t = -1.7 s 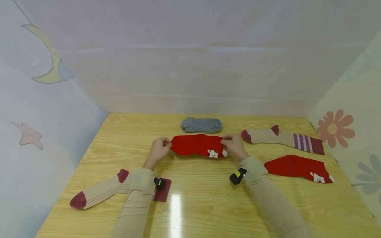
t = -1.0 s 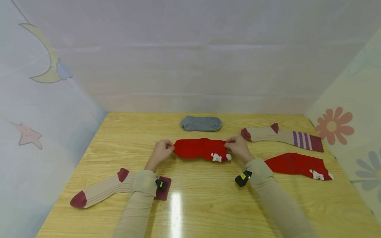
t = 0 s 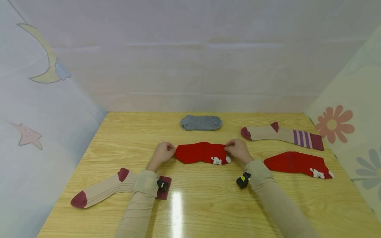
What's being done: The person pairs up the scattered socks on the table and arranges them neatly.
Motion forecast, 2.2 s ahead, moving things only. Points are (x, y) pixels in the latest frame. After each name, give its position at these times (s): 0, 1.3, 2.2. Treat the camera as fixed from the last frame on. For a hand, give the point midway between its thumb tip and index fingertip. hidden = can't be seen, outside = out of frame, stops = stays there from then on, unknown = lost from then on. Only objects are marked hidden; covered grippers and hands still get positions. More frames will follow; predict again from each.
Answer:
left hand: (179, 151) (204, 146) (233, 152)
right hand: (229, 147) (260, 145) (287, 150)

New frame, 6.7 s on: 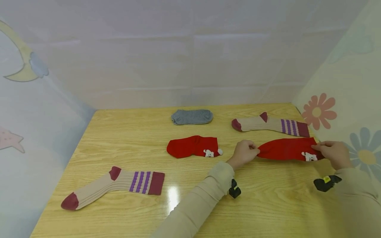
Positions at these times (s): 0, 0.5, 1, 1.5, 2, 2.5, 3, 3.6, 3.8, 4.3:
red sock with white bear: (289, 149) (288, 147) (285, 146) (281, 146) (275, 144) (268, 142) (262, 140) (254, 137) (251, 137) hidden
left hand: (264, 152) (261, 150) (258, 147) (251, 144) (245, 142) (238, 141) (232, 139) (224, 137) (221, 137) unknown
right hand: (318, 145) (319, 144) (320, 144) (313, 144) (310, 143) (302, 141) (298, 139) (289, 136) (287, 135) unknown

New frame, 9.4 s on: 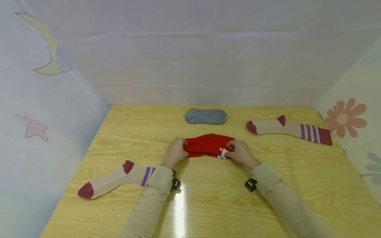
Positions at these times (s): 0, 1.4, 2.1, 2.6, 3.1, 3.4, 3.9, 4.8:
red sock with white bear: (207, 149) (208, 143) (207, 140) stops
red sock with white bear: (208, 144) (209, 138) (208, 134) stops
left hand: (191, 151) (190, 142) (190, 139) (189, 136) (185, 134) (182, 139) (175, 149) (147, 161)
right hand: (231, 151) (233, 143) (234, 141) (233, 139) (232, 139) (226, 145) (215, 155) (193, 168)

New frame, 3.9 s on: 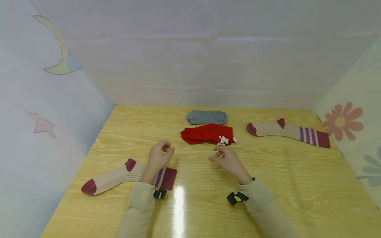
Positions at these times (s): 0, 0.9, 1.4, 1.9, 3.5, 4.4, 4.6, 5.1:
beige sock with purple stripes: (129, 173) (129, 173) (129, 173) (129, 173) (131, 170) (135, 170) (137, 169) (142, 166)
left hand: (177, 148) (150, 159) (129, 162) (110, 164) (92, 181) (93, 173) (95, 171) (100, 168)
right hand: (215, 154) (194, 167) (184, 171) (177, 173) (175, 178) (179, 176) (181, 174) (187, 172)

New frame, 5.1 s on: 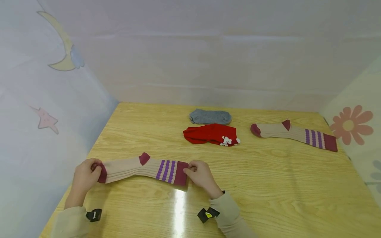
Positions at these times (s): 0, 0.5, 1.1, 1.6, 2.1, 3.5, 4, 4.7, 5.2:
beige sock with purple stripes: (143, 167) (150, 165) (159, 161) (165, 160) (172, 159) (190, 157) (198, 157) (209, 158) (213, 159)
left hand: (102, 165) (108, 164) (118, 160) (125, 157) (132, 156) (151, 152) (161, 151) (172, 152) (177, 153)
right hand: (189, 172) (197, 168) (208, 165) (215, 165) (222, 164) (243, 165) (252, 166) (263, 167) (265, 167)

